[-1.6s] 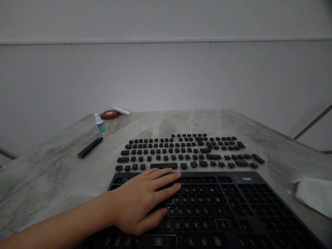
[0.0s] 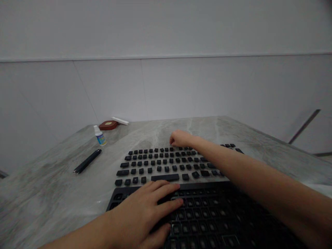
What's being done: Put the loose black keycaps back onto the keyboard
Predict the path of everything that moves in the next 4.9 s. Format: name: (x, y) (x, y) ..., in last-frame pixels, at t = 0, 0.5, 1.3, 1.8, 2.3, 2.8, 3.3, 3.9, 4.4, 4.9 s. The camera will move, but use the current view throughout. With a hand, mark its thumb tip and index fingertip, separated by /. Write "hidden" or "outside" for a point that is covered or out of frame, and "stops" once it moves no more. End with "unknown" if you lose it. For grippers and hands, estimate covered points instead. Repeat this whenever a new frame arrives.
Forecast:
small black keycap: (172, 144) (179, 194) (181, 193) (183, 189) (186, 192) (186, 193) (186, 194) (186, 196) (184, 195) (184, 194)
left hand: (161, 228)/(185, 203) (163, 222)/(184, 205) stops
right hand: (169, 144)/(171, 143) (184, 195)/(179, 192) (185, 195)/(187, 197) (187, 189)/(187, 193) (198, 193)/(191, 201) (196, 197)/(197, 205) (196, 199)/(195, 206) (199, 205)/(202, 209) (196, 197)/(194, 203) (197, 199)/(194, 206)

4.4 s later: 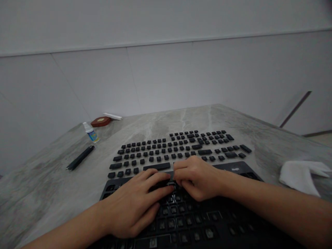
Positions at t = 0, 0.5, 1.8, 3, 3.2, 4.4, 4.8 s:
small black keycap: (171, 135) (171, 135) (171, 135) (177, 175) (176, 176) stops
right hand: (184, 182)/(182, 188) (185, 183)/(182, 190) (171, 132)/(172, 131) (181, 175)/(179, 177) (181, 178)/(179, 179) (182, 179)/(179, 181) (183, 180)/(179, 181)

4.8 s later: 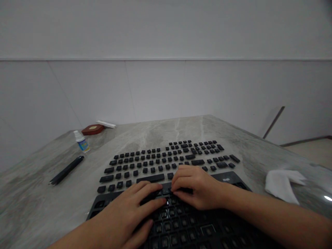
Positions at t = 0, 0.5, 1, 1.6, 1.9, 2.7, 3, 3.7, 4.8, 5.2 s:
small black keycap: (171, 190) (171, 190) (172, 190) (172, 188) (171, 189) (171, 189) (171, 189) (173, 182) (177, 188) (179, 187)
left hand: (145, 220)/(168, 202) (146, 221)/(168, 196) stops
right hand: (177, 192)/(173, 194) (177, 191)/(172, 194) (178, 190)/(172, 191) (179, 188)/(172, 189) (175, 193)/(170, 189) (175, 192)/(172, 190) (176, 192)/(173, 191) (177, 183)/(175, 182) (182, 190)/(182, 191) (183, 189)/(183, 190)

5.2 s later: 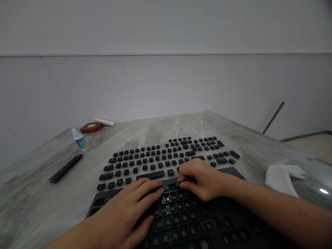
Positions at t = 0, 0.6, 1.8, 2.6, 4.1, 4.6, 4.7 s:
left hand: (146, 217)/(167, 193) (146, 217)/(167, 193) (145, 215)/(166, 193) (172, 188)/(182, 186) (167, 187)/(178, 185) (165, 192)/(181, 187) (165, 192)/(182, 187)

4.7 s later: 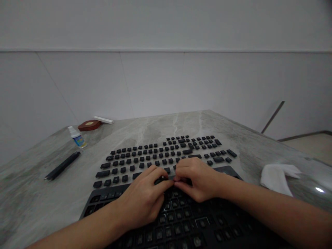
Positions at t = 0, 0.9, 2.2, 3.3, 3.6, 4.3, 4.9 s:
small black keycap: (168, 139) (168, 139) (179, 184) (180, 177) stops
right hand: (179, 185)/(179, 185) (173, 139)/(171, 139) (182, 183)/(179, 182) (180, 178)/(179, 178) (180, 176)/(179, 179) (180, 178)/(180, 180) (180, 178)/(182, 179)

